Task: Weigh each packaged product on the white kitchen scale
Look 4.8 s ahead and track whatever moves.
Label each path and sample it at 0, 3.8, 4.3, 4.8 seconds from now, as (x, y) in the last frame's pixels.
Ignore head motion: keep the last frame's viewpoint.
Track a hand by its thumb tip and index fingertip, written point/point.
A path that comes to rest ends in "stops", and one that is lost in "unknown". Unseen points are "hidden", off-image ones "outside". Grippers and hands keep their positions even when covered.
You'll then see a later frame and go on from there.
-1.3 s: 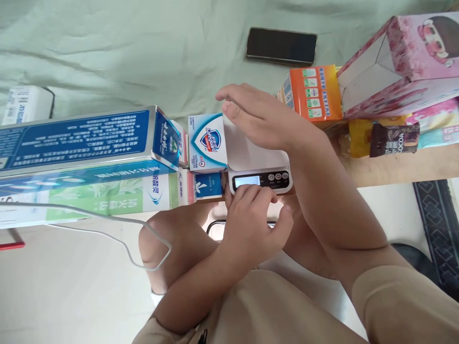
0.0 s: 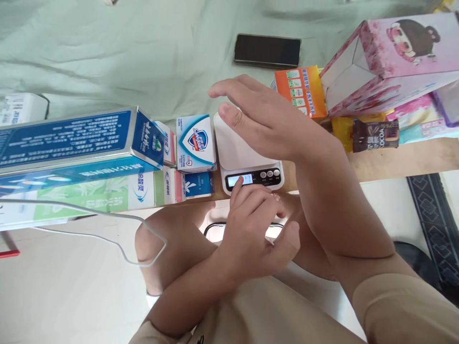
black smartphone: (268, 51) hidden (245, 65) (245, 65)
left hand: (285, 222)/(280, 227) (302, 229)/(284, 220) (304, 230)/(284, 221) (303, 235)/(282, 223)

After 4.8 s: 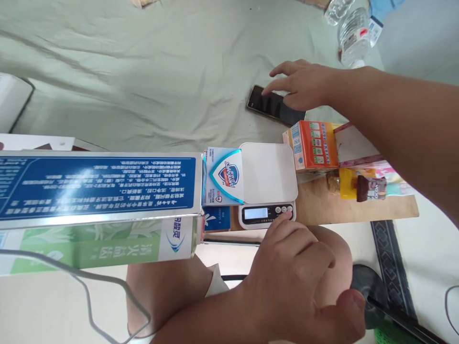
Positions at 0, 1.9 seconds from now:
black smartphone: (275, 106) (273, 96)
left hand: (354, 298)/(325, 278) (352, 286)/(324, 268)

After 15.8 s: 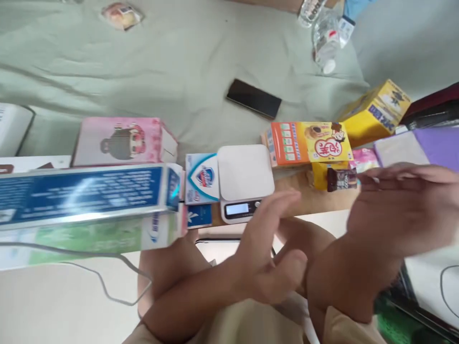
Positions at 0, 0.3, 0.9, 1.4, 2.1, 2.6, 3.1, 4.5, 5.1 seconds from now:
orange wrapped pack: (287, 143) (287, 143) (293, 140) (315, 141) (269, 170) (268, 190) stops
left hand: (307, 258)/(303, 195) (315, 198)/(297, 163) (309, 165)/(292, 138) (366, 225)/(316, 142) (267, 237)/(263, 161) (257, 321)/(251, 190) (276, 289)/(266, 187) (285, 232)/(262, 180) (258, 207)/(261, 207)

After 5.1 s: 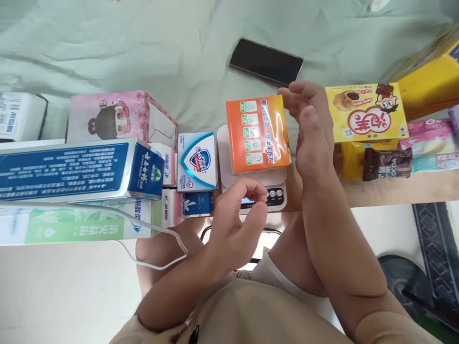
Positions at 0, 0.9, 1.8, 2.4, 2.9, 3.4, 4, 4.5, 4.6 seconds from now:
orange wrapped pack: (258, 135) (256, 136) (295, 117) (181, 85) (180, 106) (184, 109) (185, 101) stops
left hand: (260, 199)/(264, 199) (280, 217)/(264, 183) (298, 266)/(289, 216) (248, 281)/(262, 260) unknown
right hand: (303, 106)/(288, 90) (270, 134)/(275, 97) (317, 114)/(340, 83) (174, 65)/(193, 49) (170, 90)/(183, 74) (179, 105)/(195, 93) (271, 64)/(273, 37) outside outside/(453, 154)

